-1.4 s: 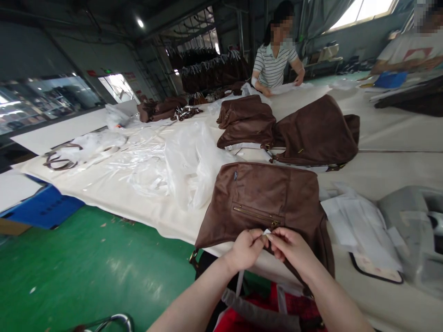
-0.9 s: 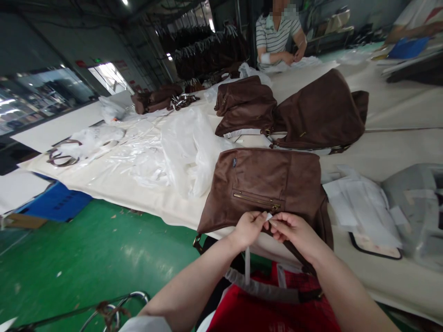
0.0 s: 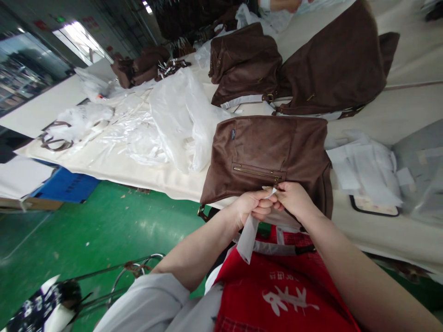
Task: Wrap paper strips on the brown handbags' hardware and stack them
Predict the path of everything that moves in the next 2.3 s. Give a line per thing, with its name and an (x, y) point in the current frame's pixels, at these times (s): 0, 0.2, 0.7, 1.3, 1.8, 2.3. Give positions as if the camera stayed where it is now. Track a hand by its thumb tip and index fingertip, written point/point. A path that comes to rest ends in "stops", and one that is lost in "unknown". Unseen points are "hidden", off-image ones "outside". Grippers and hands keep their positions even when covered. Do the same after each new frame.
white paper strip: (248, 236) (253, 234) (225, 206) (262, 189) (231, 211) (253, 238)
left hand: (275, 194)/(274, 202) (269, 188)/(274, 200) (265, 199)/(265, 190) (258, 195)/(260, 188) (263, 200)/(264, 188) (267, 193)/(267, 199)
right hand: (266, 193)/(270, 199) (272, 190)/(271, 195) (272, 188)/(273, 202) (279, 186)/(279, 200) (267, 189)/(271, 202) (269, 192)/(271, 201)

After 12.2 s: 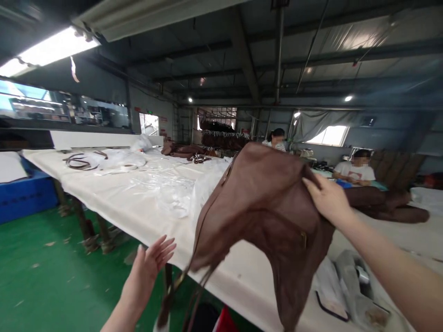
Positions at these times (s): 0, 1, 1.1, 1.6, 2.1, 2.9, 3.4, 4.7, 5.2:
brown leather handbag: (267, 212) (246, 259) (247, 261) (264, 255) (260, 249) stops
white paper strip: hidden hidden hidden (327, 264) (258, 288) (255, 281) (258, 279) (256, 275) (257, 271)
left hand: (146, 245)/(171, 237) (208, 263)/(195, 257) (208, 261)/(195, 255) (226, 259)/(219, 244) (261, 284)/(257, 290) (259, 278)/(256, 281) (261, 277)/(260, 282) (257, 279)/(259, 280) (255, 274)/(258, 276)
right hand: (305, 181)/(301, 176) (316, 308)/(307, 300) (322, 304)/(316, 295) (329, 269)/(328, 267) (273, 301)/(264, 296) (264, 276)/(262, 282) (264, 279)/(261, 278) (263, 273)/(257, 281) (258, 272)/(255, 279)

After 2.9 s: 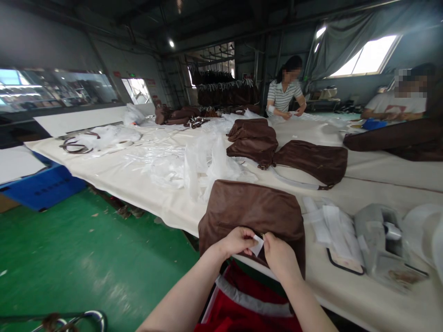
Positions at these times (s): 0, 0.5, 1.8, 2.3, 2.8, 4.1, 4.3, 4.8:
white paper strip: (257, 245) (259, 244) (257, 241) (258, 237) (261, 240) (259, 237) stops
piece of clear tape: hidden hidden hidden hidden hidden (406, 263) (407, 284) (289, 245)
left hand: (261, 245)/(258, 246) (263, 242)/(263, 246) (258, 245)/(261, 245) (256, 239)/(260, 241) (258, 252)/(262, 239) (264, 241)/(258, 241) (264, 242)/(258, 241) (254, 244)/(256, 236)
right hand: (267, 240)/(265, 244) (266, 245)/(263, 242) (266, 239)/(259, 245) (259, 238)/(257, 244) (262, 239)/(260, 246) (417, 268)/(413, 269) (417, 282)/(409, 284) (296, 250)/(295, 259)

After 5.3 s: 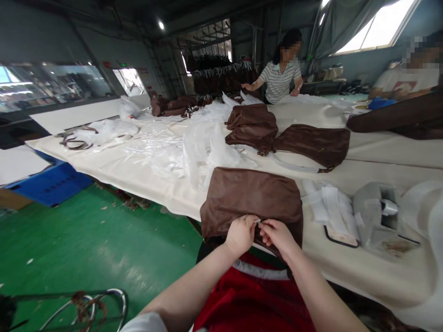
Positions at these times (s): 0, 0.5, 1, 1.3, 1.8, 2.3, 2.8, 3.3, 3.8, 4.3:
brown leather handbag: (253, 205) (253, 205) (253, 205) (253, 205) (253, 205) (253, 205) (253, 205) (261, 205) (261, 203) (264, 200)
white paper strip: (258, 222) (258, 221) (258, 221) (259, 221) (259, 221) (261, 224) (265, 219) (269, 215) (269, 217) hidden
left hand: (254, 224)/(259, 221) (255, 223)/(259, 223) (256, 225)/(258, 221) (258, 224)/(259, 232) (253, 228)/(260, 221) (261, 216)/(262, 216) (267, 217)/(266, 216) (267, 217)/(267, 214) (267, 216)/(267, 214) (268, 214)/(270, 205)
right hand: (258, 224)/(259, 228) (255, 223)/(256, 229) (263, 222)/(262, 226) (261, 222)/(265, 230) (261, 221)/(263, 230) (263, 230)/(261, 230) (273, 224)/(273, 227) (274, 216)/(275, 219) (274, 224)/(275, 227) (275, 224)/(274, 228)

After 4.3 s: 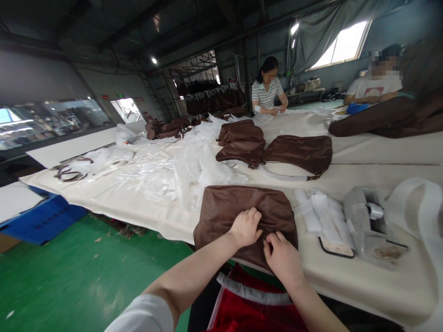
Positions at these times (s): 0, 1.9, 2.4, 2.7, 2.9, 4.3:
brown leather handbag: (247, 221) (249, 220) (247, 227) (240, 226) stops
left hand: (262, 232)/(263, 222) (242, 206)/(242, 196) (229, 205)/(230, 197) (234, 203)/(235, 189) (236, 223)/(239, 208) (206, 240)/(212, 242)

